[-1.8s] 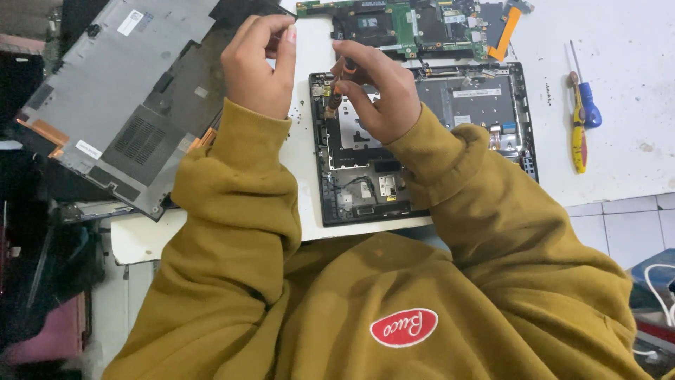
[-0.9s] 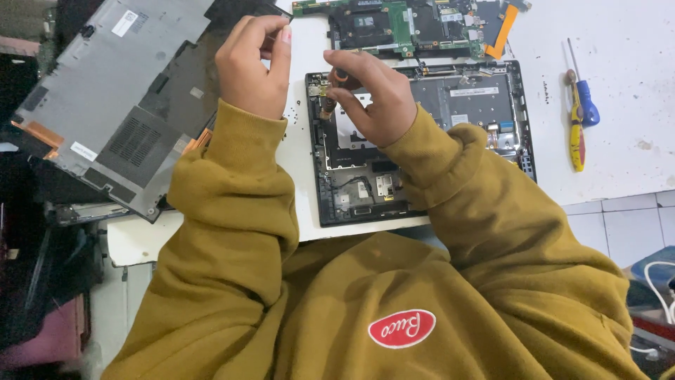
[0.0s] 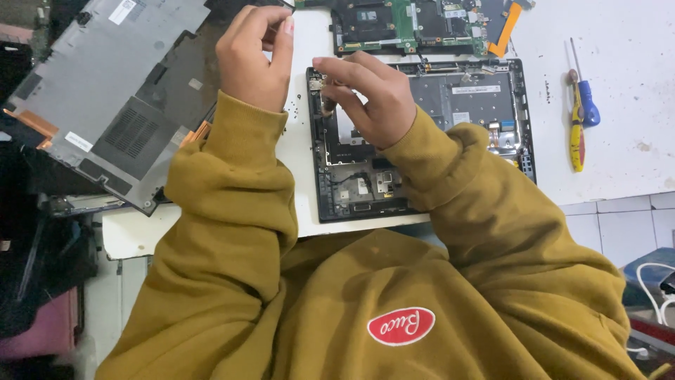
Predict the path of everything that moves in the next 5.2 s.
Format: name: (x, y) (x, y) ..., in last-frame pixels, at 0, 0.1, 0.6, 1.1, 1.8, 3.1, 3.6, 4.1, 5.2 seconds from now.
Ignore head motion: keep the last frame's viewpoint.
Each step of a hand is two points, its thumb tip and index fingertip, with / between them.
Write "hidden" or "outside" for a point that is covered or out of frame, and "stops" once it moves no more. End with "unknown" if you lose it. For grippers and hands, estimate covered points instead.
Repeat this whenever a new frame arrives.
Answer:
orange and black screwdriver: (334, 87) (335, 87) (335, 85) (332, 85) (332, 84) (326, 85) (382, 40) stops
left hand: (284, 22)/(292, 17) (284, 20)/(293, 17) (285, 21)/(293, 20) (284, 20)/(292, 19) (284, 19)/(292, 15) (277, 78)/(291, 86) (317, 94)/(322, 92) (316, 92)/(319, 94) (321, 86)/(321, 91)
right hand: (328, 82)/(320, 64) (323, 87)/(322, 63) (324, 86)/(322, 56) (322, 89)/(322, 49) (326, 82)/(321, 58) (322, 84)/(320, 55) (386, 27)/outside (388, 26)/outside (391, 24)/outside

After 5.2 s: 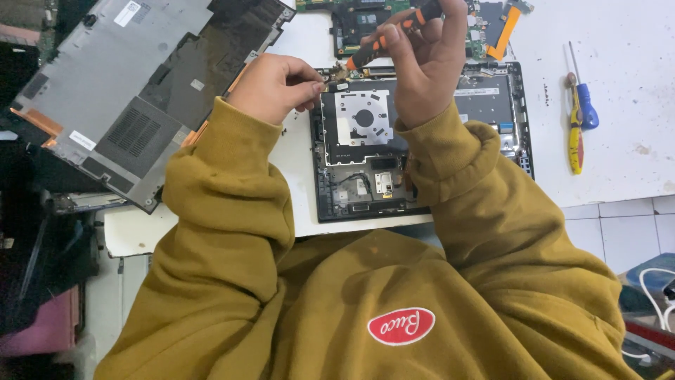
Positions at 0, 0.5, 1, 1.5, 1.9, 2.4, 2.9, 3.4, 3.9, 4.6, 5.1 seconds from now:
orange and black screwdriver: (386, 41) (388, 41) (392, 41) (389, 43) (387, 44) (391, 43) (341, 91) (337, 91) (335, 95) (334, 99) (331, 104)
left hand: (322, 87)/(322, 92) (317, 85)/(323, 89) (318, 83)/(325, 84) (319, 83)/(326, 84) (319, 83)/(326, 82) (320, 84)/(328, 81) (301, 73)/(315, 74) (303, 74)/(316, 73) stops
right hand: (390, 26)/outside (396, 28)/outside (402, 27)/outside (399, 30)/outside (399, 31)/outside (402, 30)/outside (336, 85)/(333, 53) (331, 89)/(327, 61) (319, 107)/(324, 68) (321, 111)/(317, 75) (320, 107)/(312, 81)

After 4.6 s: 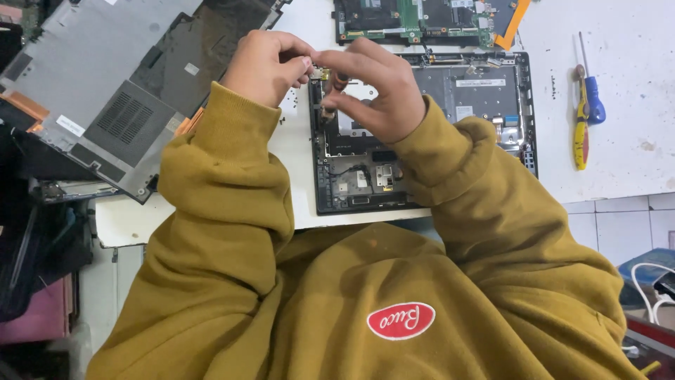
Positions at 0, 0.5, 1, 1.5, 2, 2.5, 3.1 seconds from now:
orange and black screwdriver: (335, 87) (333, 92) (330, 90) (334, 89) (344, 76) (341, 74) (323, 82)
left hand: (303, 62)/(318, 61) (307, 59)/(317, 61) (302, 59)/(317, 61) (303, 59)/(316, 62) (300, 54)/(314, 58) (293, 50)/(308, 52) (291, 48)/(306, 49)
right hand: (322, 98)/(319, 60) (320, 95)/(313, 66) (322, 90)/(322, 71) (325, 84)/(323, 70) (334, 62)/(345, 37) (344, 54)/(353, 34) (320, 73)/(328, 64)

